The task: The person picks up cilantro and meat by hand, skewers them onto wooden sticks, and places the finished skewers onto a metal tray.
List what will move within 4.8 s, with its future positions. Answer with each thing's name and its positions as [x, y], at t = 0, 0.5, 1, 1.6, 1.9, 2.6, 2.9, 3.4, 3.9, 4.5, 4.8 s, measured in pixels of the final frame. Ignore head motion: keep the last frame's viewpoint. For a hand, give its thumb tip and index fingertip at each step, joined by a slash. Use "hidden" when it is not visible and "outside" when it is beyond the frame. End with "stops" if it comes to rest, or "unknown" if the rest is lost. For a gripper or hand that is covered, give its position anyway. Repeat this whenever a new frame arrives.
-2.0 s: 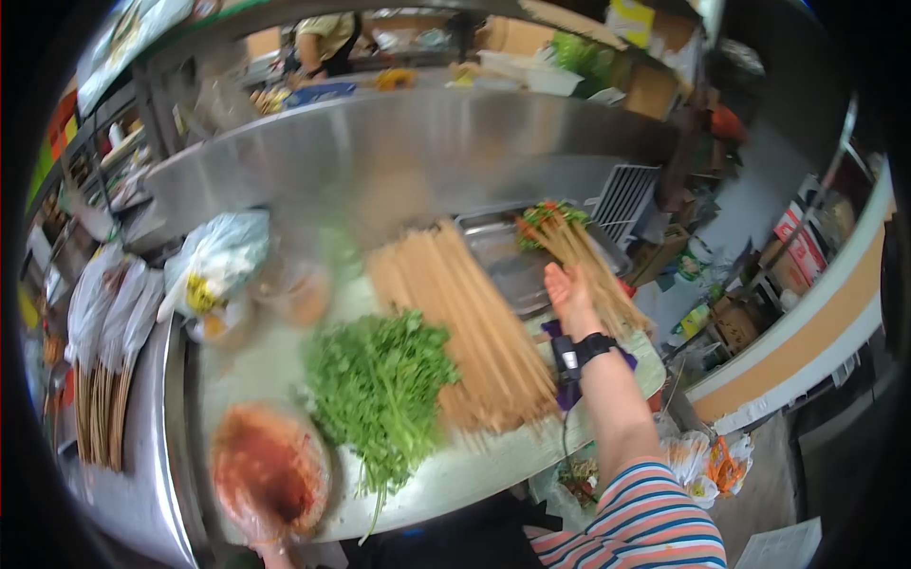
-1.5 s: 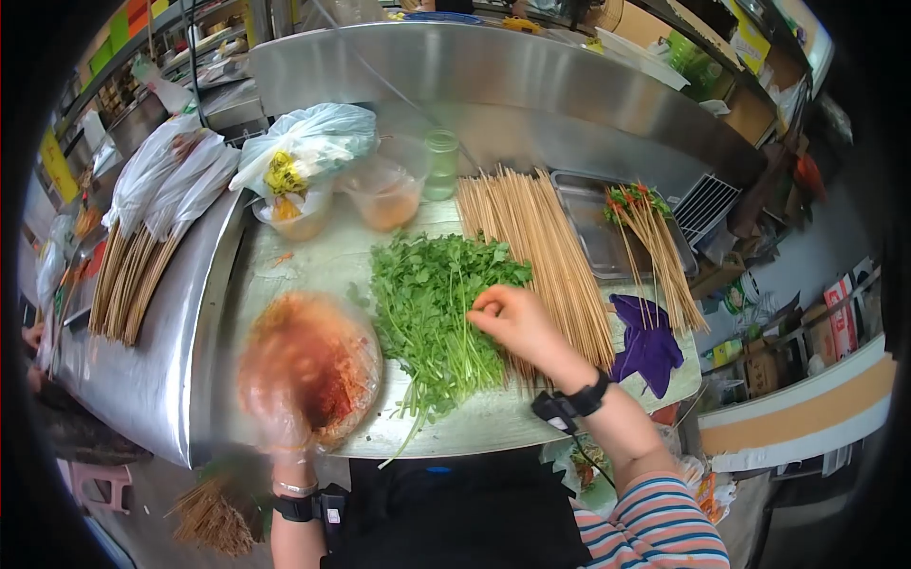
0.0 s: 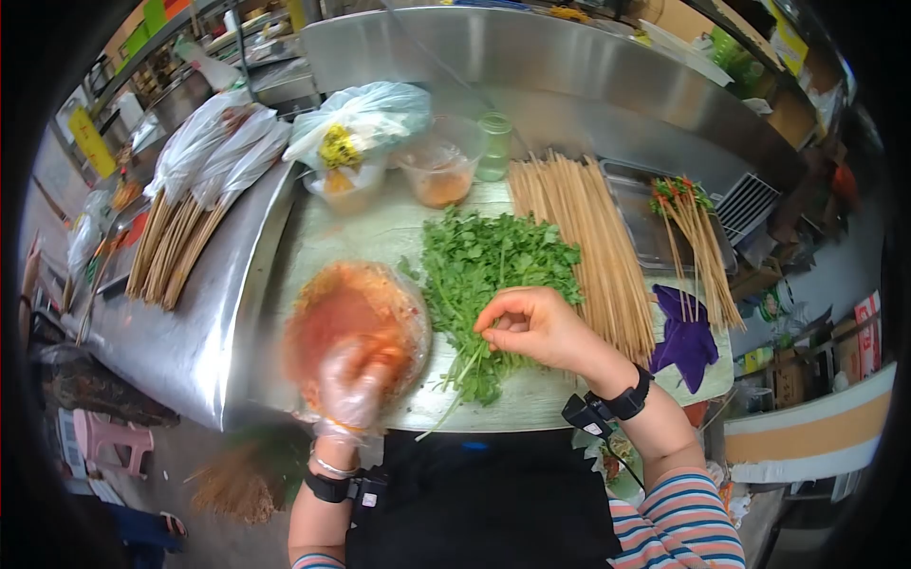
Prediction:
cilantro sprig: [480, 367] [442, 363] [422, 365] [448, 402] [452, 416] [451, 416] [452, 414] [453, 413] [454, 413] [402, 365] [405, 358]
marinated meat piece: hidden [407, 370] [393, 374] [323, 366] hidden hidden hidden hidden [312, 322] [381, 366] [385, 361]
left hand: [381, 356]/[388, 333] [410, 363]/[419, 354] [391, 368]/[401, 357] [319, 378]/[326, 377] [314, 367]/[312, 354] [300, 333]/[300, 319] [299, 323]/[302, 320] [330, 335]/[327, 328] [318, 329]/[322, 311] [377, 368]/[387, 344] [382, 368]/[388, 346]
right hand: [488, 336]/[482, 330] [442, 362]/[438, 354] [436, 361]/[428, 346] [458, 398]/[458, 390] [465, 412]/[463, 407] [463, 410]/[461, 405] [465, 410]/[461, 404] [467, 409]/[463, 403] [466, 410]/[463, 402] [411, 357]/[412, 350] [422, 346]/[420, 337]

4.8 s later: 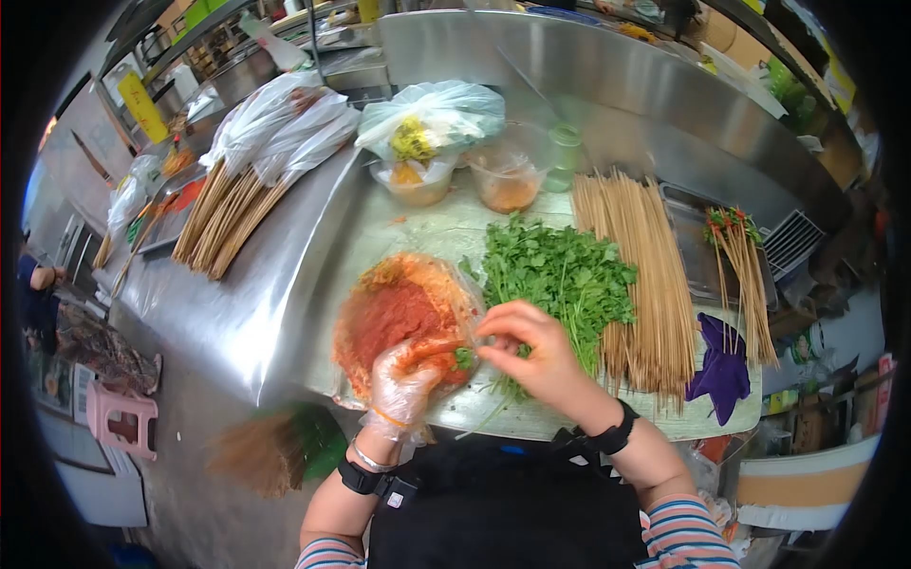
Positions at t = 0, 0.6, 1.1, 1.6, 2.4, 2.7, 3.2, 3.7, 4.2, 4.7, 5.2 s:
cilantro sprig: [463, 357] [446, 336] [435, 326] [439, 330] [459, 350] [463, 350] [460, 348] [427, 317] [422, 318] [419, 313] [421, 311]
marinated meat piece: [443, 358] [428, 339] [420, 336] [420, 340] [440, 355] [444, 354] [444, 357] [417, 331] stops
pair of wooden skewers: hidden hidden [679, 251] [577, 339] [590, 304] [588, 306] [586, 297] [596, 364] [575, 435] [563, 427] [515, 412]
left hand: [438, 365]/[447, 343] [427, 341]/[429, 324] [418, 338]/[419, 315] [418, 341]/[420, 320] [437, 366]/[443, 340] [440, 368]/[445, 338] [429, 355]/[443, 341] [393, 334]/[406, 323] [401, 335]/[409, 320] [401, 326]/[411, 310] [402, 336]/[405, 316]
right hand: [486, 348]/[486, 339] [661, 275]/[664, 279] [695, 238]/[686, 241] [534, 350]/[520, 351] [558, 294]/[537, 312] [557, 295]/[537, 312] [543, 290]/[525, 308] [540, 343]/[518, 353] [492, 393]/[484, 382] [487, 388]/[478, 378] [475, 383]/[465, 379]

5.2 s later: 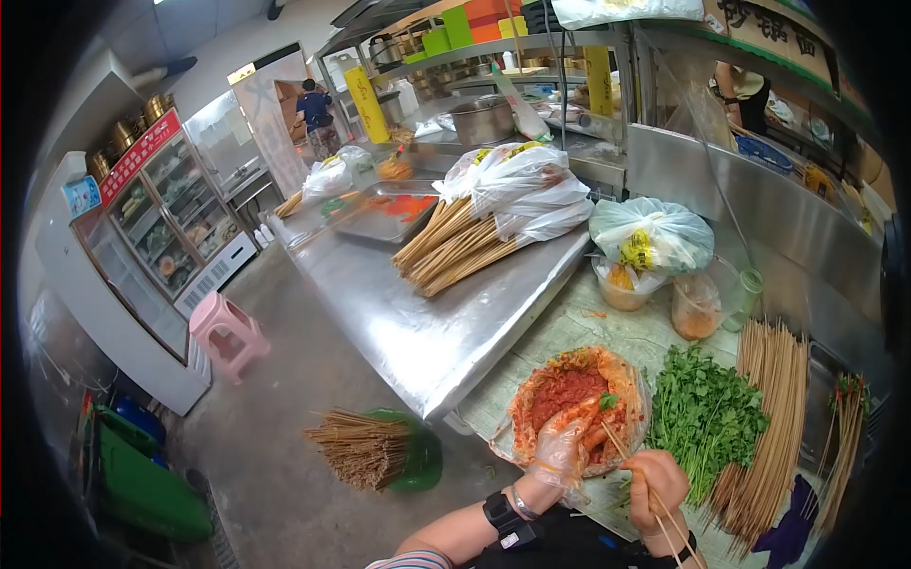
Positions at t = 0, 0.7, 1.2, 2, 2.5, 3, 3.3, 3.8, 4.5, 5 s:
pair of wooden skewers: [653, 502] [636, 499] [633, 497] [646, 523] [666, 484] [670, 502] [807, 496] [824, 447] hidden hidden
left hand: [585, 416]/[592, 400] [585, 413]/[591, 396] [587, 413]/[593, 397] [588, 407]/[587, 387] [594, 416]/[585, 384] [583, 409]/[581, 387] [579, 402]/[576, 372] [605, 414]/[601, 382] [577, 408]/[581, 389] [574, 409]/[577, 391]
right hand: [638, 471]/[630, 466] [615, 467]/[619, 453] [616, 475]/[619, 457] [620, 471]/[624, 451] [648, 469]/[655, 444] [648, 472]/[642, 460] [807, 469]/[810, 449] [842, 448]/[836, 439] [775, 453]/[777, 448] [716, 431]/[717, 432]

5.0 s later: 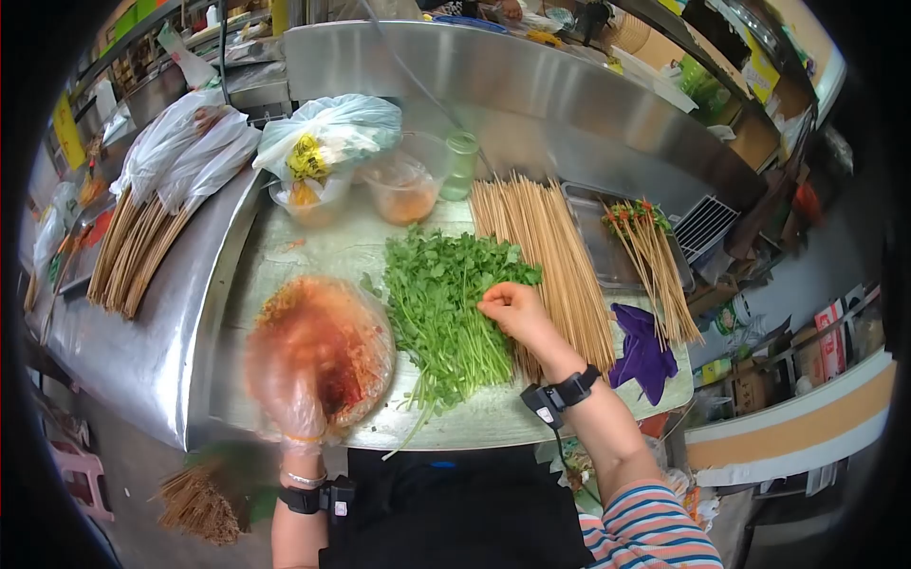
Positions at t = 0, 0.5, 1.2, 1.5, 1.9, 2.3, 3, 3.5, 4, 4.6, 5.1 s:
cilantro sprig: hidden hidden hidden hidden [432, 326] [498, 281] [477, 342] [426, 389] [401, 367] [427, 399] [428, 405]
marinated meat piece: hidden hidden hidden hidden hidden hidden hidden [402, 393] [364, 373] [277, 375] hidden
left hand: [300, 358]/[293, 338] [305, 361]/[302, 341] [308, 363]/[310, 341] [307, 362]/[310, 340] [308, 367]/[311, 345] [308, 362]/[309, 343] [313, 363]/[313, 342] [413, 391]/[403, 384] [372, 375]/[373, 358] [283, 384]/[284, 370] [317, 348]/[306, 342]
right hand: [480, 305]/[483, 304] [497, 271]/[489, 281] [434, 301]/[434, 310] [399, 323]/[410, 329] [425, 323]/[434, 323] [505, 267]/[497, 270] [487, 322]/[475, 318] [417, 372]/[413, 365] [401, 390]/[390, 336] [445, 401]/[445, 392] [446, 407]/[446, 399]

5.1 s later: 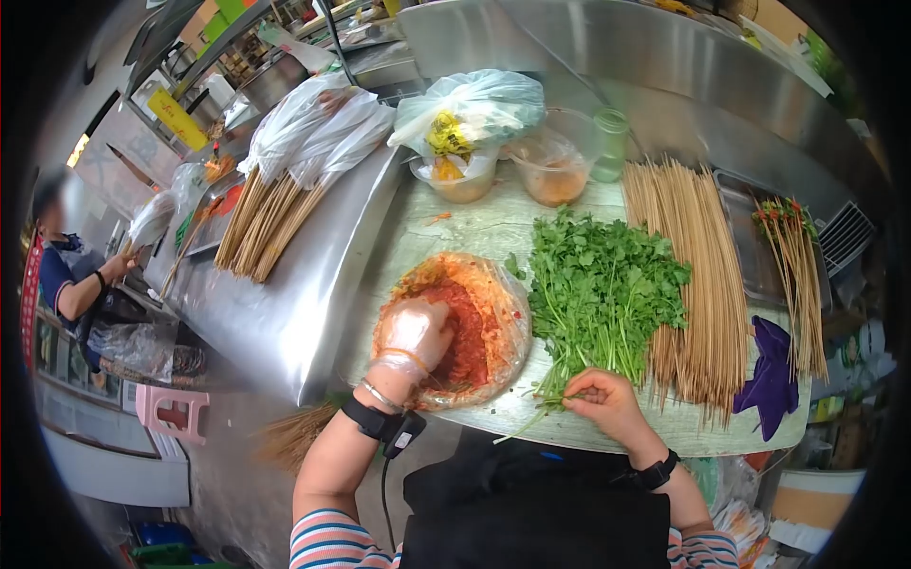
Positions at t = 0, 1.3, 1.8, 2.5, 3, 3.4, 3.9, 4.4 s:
cilantro sprig: [551, 400] [550, 403] [541, 393] [496, 363] [497, 339] [496, 338] [494, 335] [481, 324]
marinated meat piece: hidden [404, 325] [426, 336] [475, 364] [476, 343] [475, 342] [473, 341] [465, 336]
left hand: [450, 326]/[440, 320] [416, 340]/[417, 318] [433, 341]/[438, 326] [476, 365]/[486, 349] [476, 346]/[477, 330] [475, 343]/[476, 328] [475, 341]/[474, 328] [462, 337]/[460, 319]
right hand: [568, 405]/[570, 396] [569, 405]/[569, 396] [558, 393]/[558, 382] [501, 370]/[498, 356] [708, 280]/[721, 273] [717, 272]/[719, 281] [709, 279]/[716, 293] [742, 248]/[732, 255]

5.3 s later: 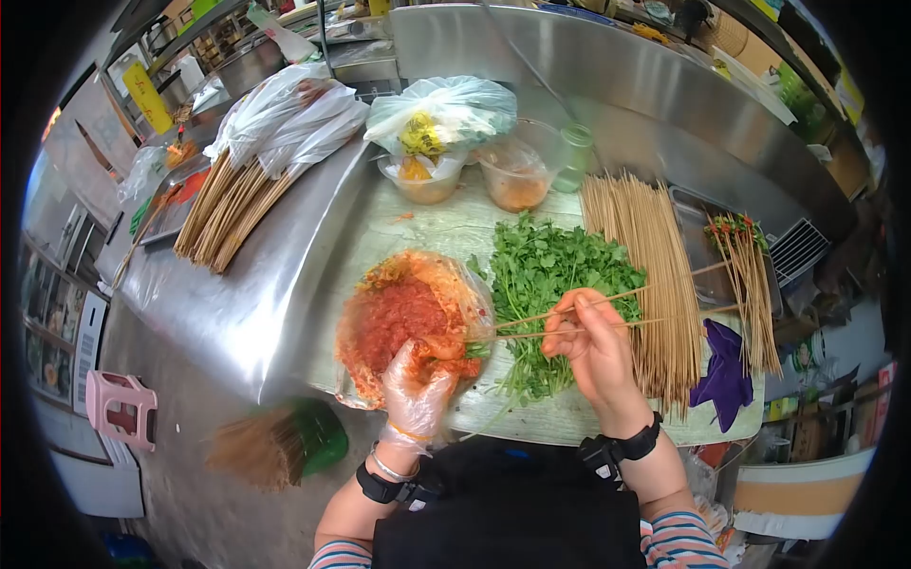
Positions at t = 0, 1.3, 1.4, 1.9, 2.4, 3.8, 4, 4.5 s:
cilantro sprig: [477, 349] [446, 318] [447, 317] [449, 314] [457, 315] [450, 315] [416, 297] hidden
marinated meat piece: [453, 353] [432, 335] [435, 333] [437, 331] [443, 332] [432, 331] hidden hidden
pair of wooden skewers: [615, 310] [618, 362] [609, 364] [617, 377] [602, 378] [541, 456] [535, 377] [749, 288]
left hand: [450, 364]/[448, 345] [420, 343]/[429, 315] [424, 341]/[432, 313] [428, 342]/[433, 313] [435, 343]/[443, 315] [429, 336]/[430, 318] [388, 310]/[397, 294] [390, 327]/[373, 298]
right hand: [586, 300]/[566, 306] [575, 340]/[554, 341] [576, 343]/[555, 344] [588, 353]/[566, 352] [569, 362]/[546, 361] [458, 368]/[452, 353] [520, 373]/[510, 362] [763, 276]/[757, 266]

